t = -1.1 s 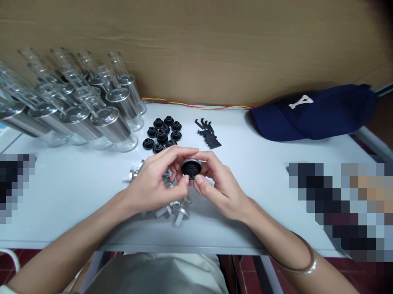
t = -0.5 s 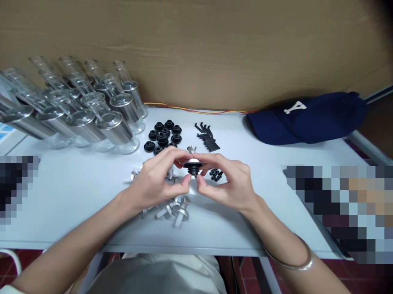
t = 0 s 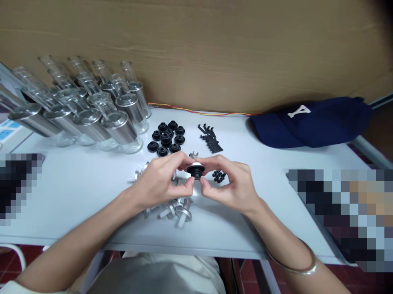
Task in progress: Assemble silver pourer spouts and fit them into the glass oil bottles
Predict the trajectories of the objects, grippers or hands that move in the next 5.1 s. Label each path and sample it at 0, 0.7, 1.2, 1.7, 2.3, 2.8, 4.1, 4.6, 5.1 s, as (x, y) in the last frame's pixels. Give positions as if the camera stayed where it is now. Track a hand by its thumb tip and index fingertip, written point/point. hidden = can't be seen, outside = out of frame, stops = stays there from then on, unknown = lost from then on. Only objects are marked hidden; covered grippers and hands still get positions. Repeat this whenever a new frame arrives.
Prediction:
silver pourer spout with black stopper: (196, 167) (197, 165) (198, 161) (193, 157) (198, 159) (204, 167) (205, 162) stops
black plastic spout lever: (217, 149) (217, 149) (217, 149) (217, 149) (222, 155) (228, 144) (215, 150) (207, 144) (209, 147)
left hand: (189, 176)/(192, 169) (189, 175)/(198, 163) (195, 173)/(199, 160) (189, 168)/(196, 158) (188, 170)/(200, 164) (197, 179)/(209, 171) (194, 175)/(209, 169) (191, 171)/(204, 162) (196, 174)/(207, 162)
right hand: (202, 178)/(196, 167) (204, 175)/(198, 166) (205, 175)/(205, 163) (228, 148)/(222, 146) (227, 156)/(222, 156) (230, 149)/(228, 149) (215, 159)/(207, 154) (202, 173)/(202, 144) (212, 168)/(206, 142)

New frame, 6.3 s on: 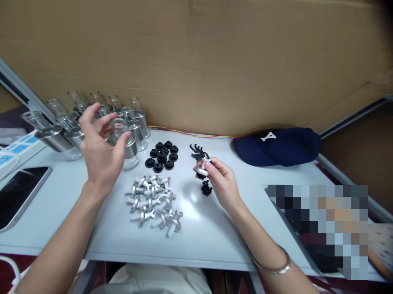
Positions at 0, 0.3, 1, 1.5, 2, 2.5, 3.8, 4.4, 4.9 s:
silver pourer spout with black stopper: (202, 170) (205, 166) (214, 164) (231, 153) (201, 157) (200, 161) (199, 164) stops
black plastic spout lever: (206, 161) (209, 157) (218, 155) hidden hidden hidden (201, 154) (202, 155) (203, 157)
glass oil bottle with steel sleeve: (127, 146) (154, 149) (192, 171) (187, 177) (188, 184) (189, 183) (189, 186) (191, 188) (192, 191)
left hand: (137, 134)/(100, 105) (184, 141)/(137, 46) (200, 165)/(203, 139) (203, 174)/(205, 167) (195, 180)/(201, 174) (198, 153)/(202, 177) (196, 157)/(209, 161) (197, 158)/(211, 162) (204, 163)/(205, 164)
right hand: (205, 162)/(199, 167) (209, 159)/(203, 164) (213, 157)/(213, 166) (250, 118)/(239, 149) (208, 116)/(204, 150) (199, 131)/(204, 157) (199, 165)/(200, 164) (196, 167)/(198, 162) (204, 172)/(206, 157)

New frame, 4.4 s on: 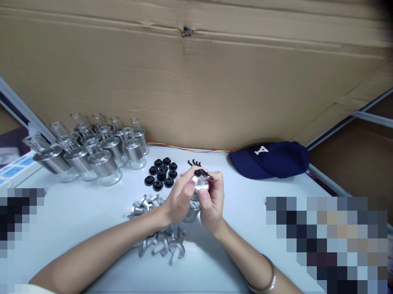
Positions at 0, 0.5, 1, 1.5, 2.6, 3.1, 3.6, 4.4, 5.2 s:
silver pourer spout with black stopper: (201, 182) (201, 183) (202, 174) (136, 132) (114, 140) (116, 143) stops
black plastic spout lever: (202, 173) (203, 175) (203, 162) (134, 118) (107, 134) stops
glass oil bottle with steel sleeve: (193, 207) (195, 210) (198, 203) (137, 165) (125, 166) stops
silver pourer spout: hidden hidden hidden hidden (164, 202) (167, 197) (176, 194) (186, 192) (186, 191)
left hand: (199, 177)/(211, 180) (205, 182)/(206, 183) (205, 176)/(211, 172) (143, 141)/(141, 134) (124, 141)/(123, 127) (157, 203)/(171, 197) (170, 198)/(173, 192) (185, 202)/(188, 193) (184, 201)/(190, 195)
right hand: (198, 187)/(199, 181) (206, 191)/(207, 176) (221, 191)/(226, 171) (215, 186)/(218, 172) (198, 179)/(193, 182) (179, 202)/(175, 201) (178, 201)/(180, 200) (191, 187)/(187, 184) (192, 187)/(186, 185)

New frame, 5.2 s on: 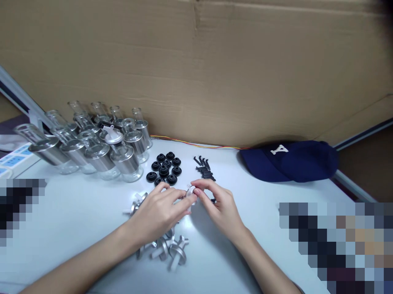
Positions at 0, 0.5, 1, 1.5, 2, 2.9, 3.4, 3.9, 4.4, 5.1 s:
small black spout cap: hidden hidden hidden (213, 200) (214, 200) (203, 183) stops
right hand: (198, 189)/(191, 187) (199, 191)/(188, 187) (201, 187)/(193, 184) (219, 195)/(212, 196) (218, 199)/(213, 200) (205, 186)/(198, 183) (205, 187)/(196, 182) (205, 187)/(202, 184) (205, 187)/(203, 186) (206, 187)/(204, 191)

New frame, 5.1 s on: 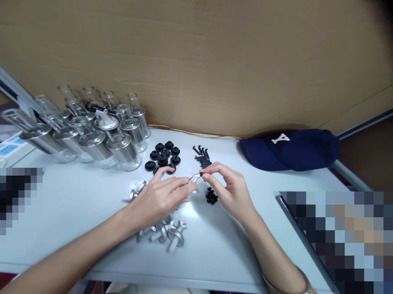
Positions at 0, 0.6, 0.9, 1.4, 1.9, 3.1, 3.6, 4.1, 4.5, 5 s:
silver pourer spout: (193, 182) (193, 182) (193, 179) (195, 174) (208, 185) (197, 176) (195, 174) (195, 179) stops
small black spout cap: (201, 174) (200, 174) (201, 173) (210, 170) (218, 173) hidden hidden hidden hidden hidden
black ribbed rubber stopper: (160, 171) (160, 171) (160, 171) (160, 171) (158, 171) (186, 178) (185, 174) (185, 178) (185, 179) (185, 181)
left hand: (188, 193)/(195, 189) (188, 195)/(196, 188) (184, 190)/(195, 184) (168, 168)/(170, 152) (161, 161)/(164, 158) (185, 181)/(179, 175) (183, 180)/(181, 169) (182, 183)/(187, 173) (182, 184)/(185, 173) (184, 186)/(186, 176)
right hand: (204, 174)/(203, 178) (203, 175)/(198, 177) (200, 177)/(193, 170) (205, 173)/(201, 173) (211, 175)/(217, 186) (208, 172)/(206, 176) (200, 177)/(197, 189) (199, 180)/(204, 198) (198, 179)/(201, 197) (197, 179)/(200, 200)

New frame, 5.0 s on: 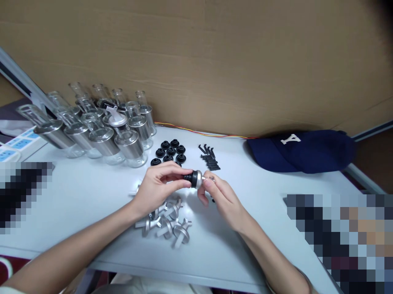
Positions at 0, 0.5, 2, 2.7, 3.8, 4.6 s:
silver pourer spout: (200, 180) (198, 180) (197, 180) (194, 185) (192, 189) (192, 190)
black ribbed rubber stopper: (192, 179) (192, 180) (196, 187) (194, 192) (192, 196) (192, 197)
left hand: (191, 183)/(194, 173) (191, 182)/(193, 174) (194, 188)/(198, 180) (196, 197)/(204, 186) (191, 204)/(196, 195) (189, 206)/(196, 196)
right hand: (204, 177)/(207, 199) (201, 176)/(206, 196) (200, 189)/(192, 179) (198, 200)/(189, 193) (193, 202)/(188, 197) (194, 205)/(189, 201)

